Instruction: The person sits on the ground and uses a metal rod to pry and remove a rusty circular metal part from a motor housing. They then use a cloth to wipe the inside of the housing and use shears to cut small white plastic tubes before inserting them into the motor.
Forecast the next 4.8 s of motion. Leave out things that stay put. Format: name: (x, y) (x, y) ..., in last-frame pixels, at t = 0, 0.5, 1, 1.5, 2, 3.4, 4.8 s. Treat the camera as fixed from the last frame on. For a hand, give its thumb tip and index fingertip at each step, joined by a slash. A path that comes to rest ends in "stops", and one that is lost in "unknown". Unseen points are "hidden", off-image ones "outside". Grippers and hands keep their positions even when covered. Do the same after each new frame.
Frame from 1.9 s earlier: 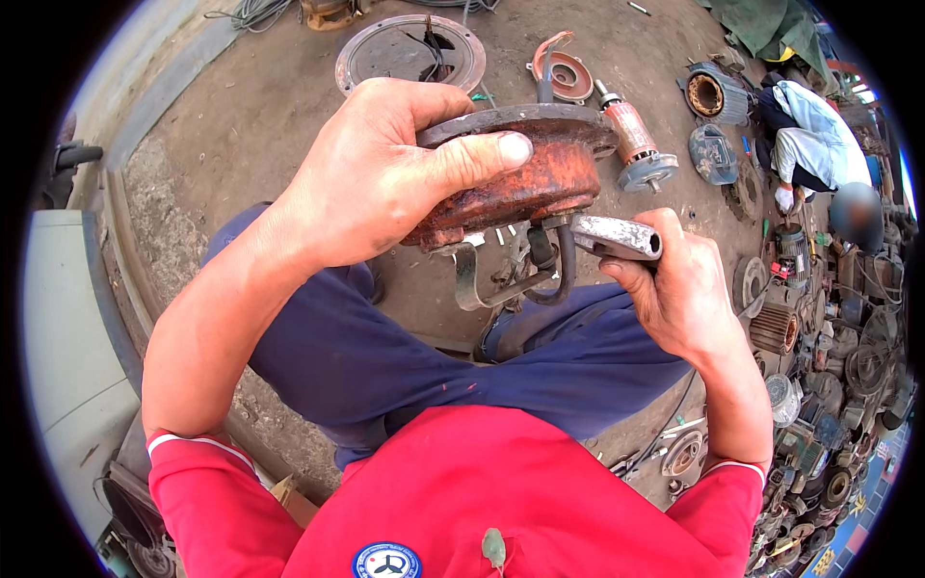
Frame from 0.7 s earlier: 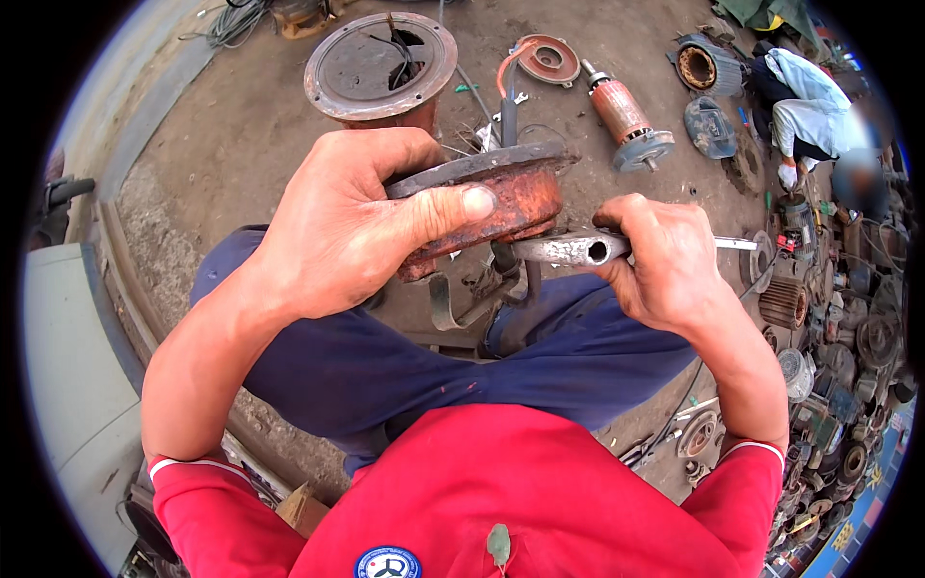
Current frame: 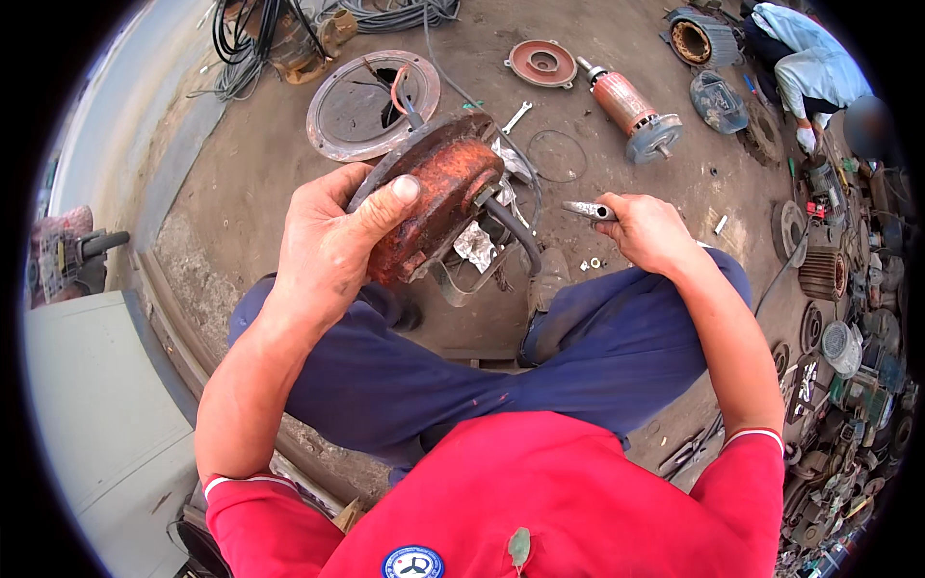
rusty round motor end cover with cable: (431, 199) (420, 194) (433, 191) (474, 245) (464, 267) (512, 261) (536, 283)
silver adjustable wrench: (600, 212) (618, 240) stops
left hand: (408, 177)/(409, 188) (331, 155)/(369, 152) (335, 151)/(364, 150) (480, 331)/(444, 305) (461, 353)/(436, 319) (511, 300)/(475, 267) (509, 377)/(504, 291)
right hand: (606, 227)/(606, 213) (510, 220)/(511, 217) (506, 239)/(524, 247) (520, 298)/(519, 278) (517, 327)/(514, 273) (576, 243)/(517, 217) (586, 372)/(572, 204)

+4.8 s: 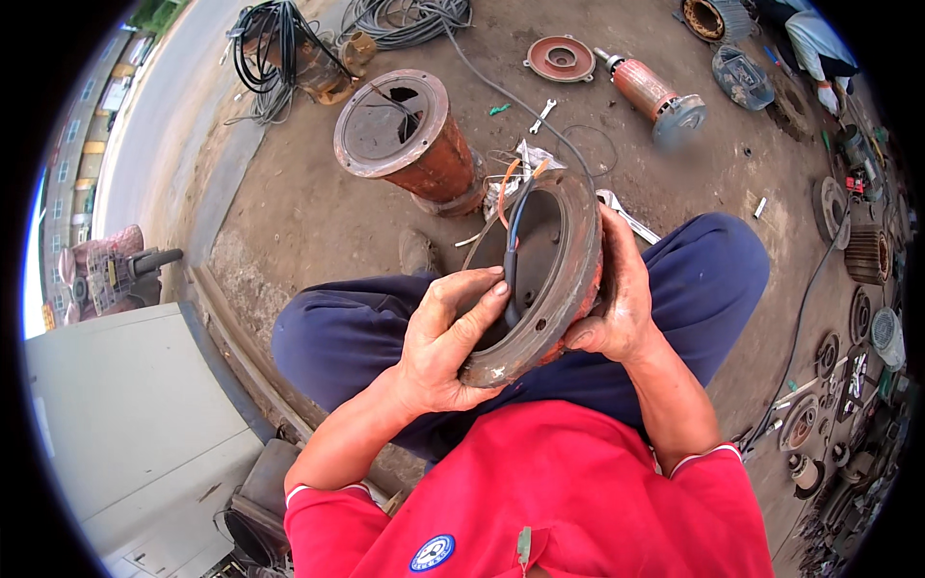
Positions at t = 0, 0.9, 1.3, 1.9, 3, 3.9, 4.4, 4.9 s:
rusty round motor end cover with cable: (538, 275) (524, 284) (522, 287) (526, 270) (466, 272) (530, 278) stops
left hand: (519, 366)/(506, 283) (510, 371)/(487, 280) (498, 378)/(474, 281) (508, 341)/(485, 268) (452, 275)/(428, 298) (507, 264)/(528, 259) (408, 228)/(410, 212) (506, 293)/(508, 280)
right hand: (580, 360)/(575, 197) (598, 289)/(574, 199) (567, 288)/(562, 204) (591, 240)/(574, 204) (548, 252)/(552, 214) (556, 318)/(572, 264) (572, 248)/(569, 220) (571, 173)/(565, 150)

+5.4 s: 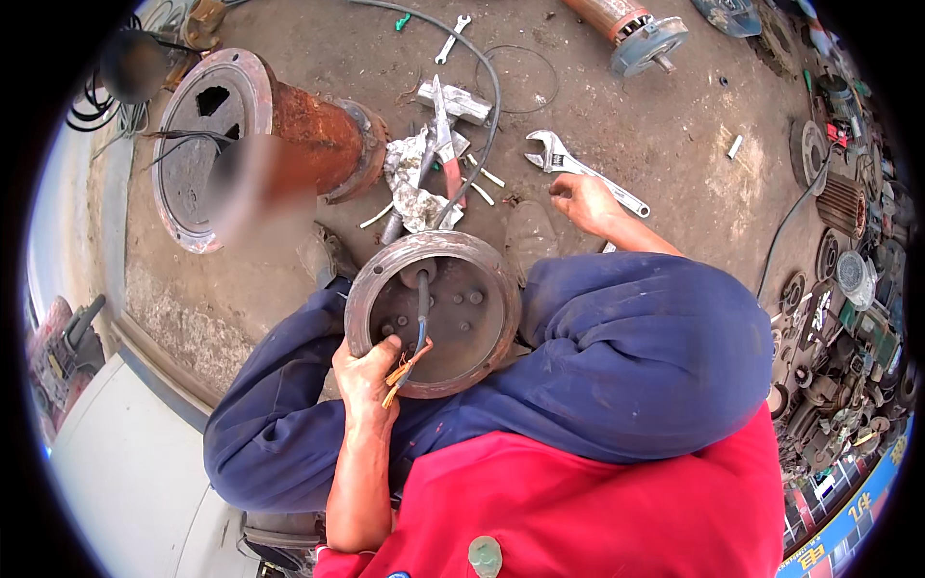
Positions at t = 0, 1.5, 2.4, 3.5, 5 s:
rusty round motor end cover with cable: (432, 312) (354, 243) (385, 224) (367, 210) (379, 200)
left hand: (391, 337)/(390, 318) (344, 276)/(340, 239) (384, 247)/(371, 212) (346, 224)/(356, 194) (353, 204)/(363, 183)
right hand: (556, 199)/(553, 189) (526, 11)/(515, 3) (323, 155)/(315, 127) (282, 150)/(284, 129) (293, 168)/(316, 124)

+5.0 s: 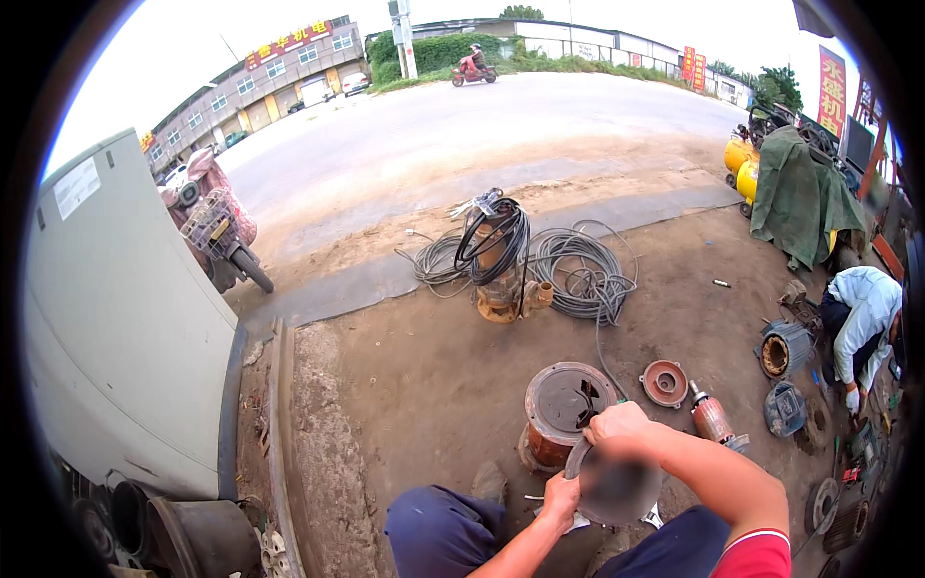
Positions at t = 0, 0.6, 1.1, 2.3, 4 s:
dirty white rag: (571, 502) (571, 502) hidden (618, 539) hidden
left hand: (591, 474)/(593, 470) (583, 471)/(577, 464) (659, 536)/(676, 509) (607, 534)/(599, 533) unknown
right hand: (591, 443)/(603, 434) (632, 393)/(638, 401) (720, 448)/(704, 441) (694, 502)/(692, 502) outside

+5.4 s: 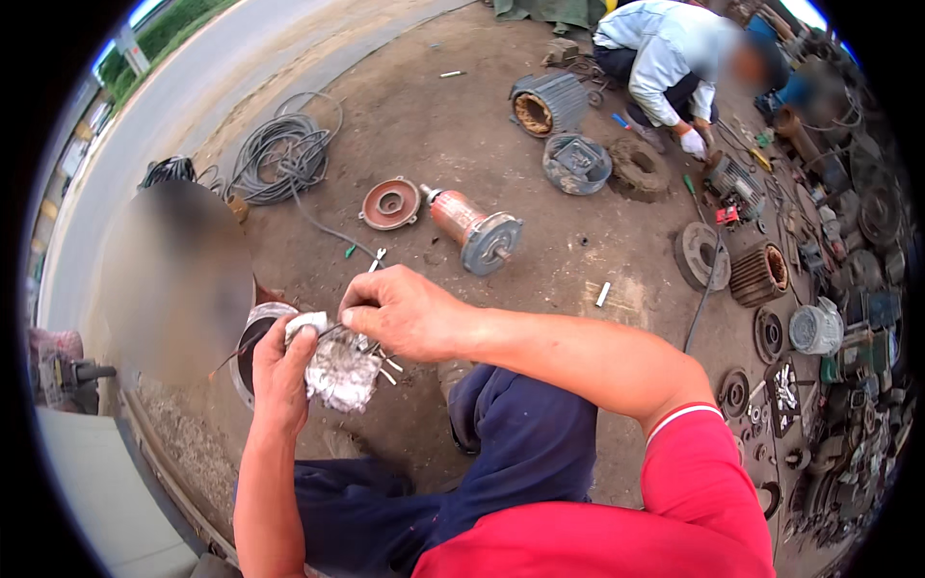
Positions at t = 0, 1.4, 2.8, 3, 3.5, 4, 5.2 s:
dirty white rag: (337, 367) (325, 475) (305, 461) (270, 416) (248, 420) (275, 439) (312, 435)
thin black rubber O-ring: (335, 332) (368, 440) (322, 376) (308, 362) (365, 343) (333, 465) (350, 407)
left hand: (309, 331)/(314, 323) (279, 404)/(291, 409) (279, 406)/(295, 404) (240, 395)/(256, 381) (207, 402)/(208, 383) (210, 418)/(205, 392) (307, 402)/(309, 392)
right hand: (346, 325)/(348, 330) (314, 419)/(304, 396) (317, 342)/(322, 342) (343, 293)/(351, 299) (374, 298)/(382, 296) (334, 436)/(333, 442) (317, 385)/(322, 389)

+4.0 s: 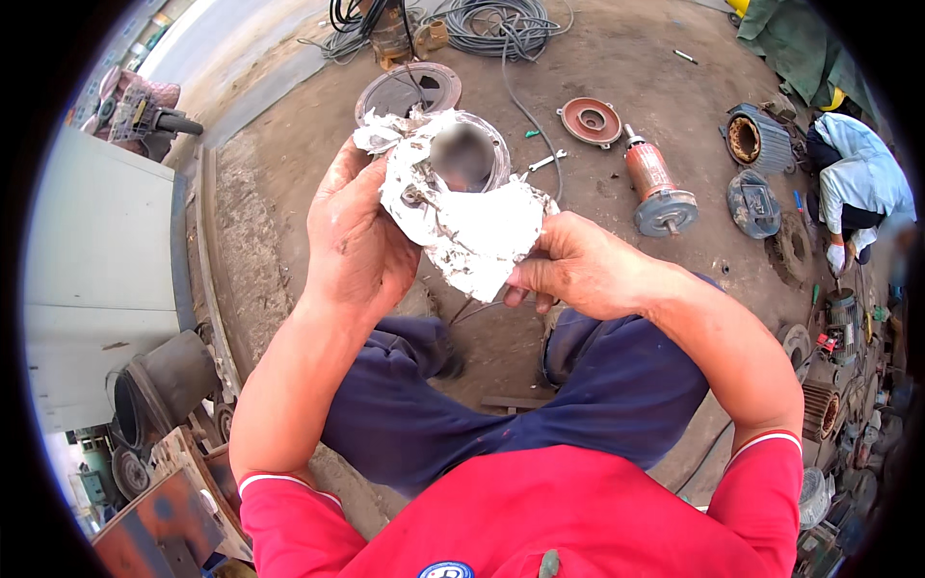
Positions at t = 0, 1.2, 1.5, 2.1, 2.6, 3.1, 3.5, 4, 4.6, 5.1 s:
dirty white rag: (470, 224) (538, 234) (579, 236) (548, 247) (485, 265) (426, 283) (422, 265) (440, 278) (378, 250) (500, 383)
thin black rubber O-ring: (484, 299) (562, 249) (559, 257) (553, 269) (516, 279) (478, 291) (494, 246) (490, 266) (523, 198) (529, 239)
left hand: (392, 151)/(404, 123) (527, 213)/(516, 208) (567, 223)/(550, 216) (548, 231)/(533, 225) (501, 258)/(492, 239) (457, 262)/(462, 248) (445, 234)/(443, 226) (467, 248)/(472, 225) (373, 187)/(388, 192) (503, 264)/(494, 203)
right hand: (515, 268)/(501, 275) (540, 205)/(534, 214) (569, 194)/(563, 193) (565, 202)/(562, 201) (527, 260)/(518, 241) (506, 272)/(490, 242) (568, 226)/(554, 177) (550, 234)/(543, 225) (611, 164)/(595, 167) (563, 200)/(542, 206)

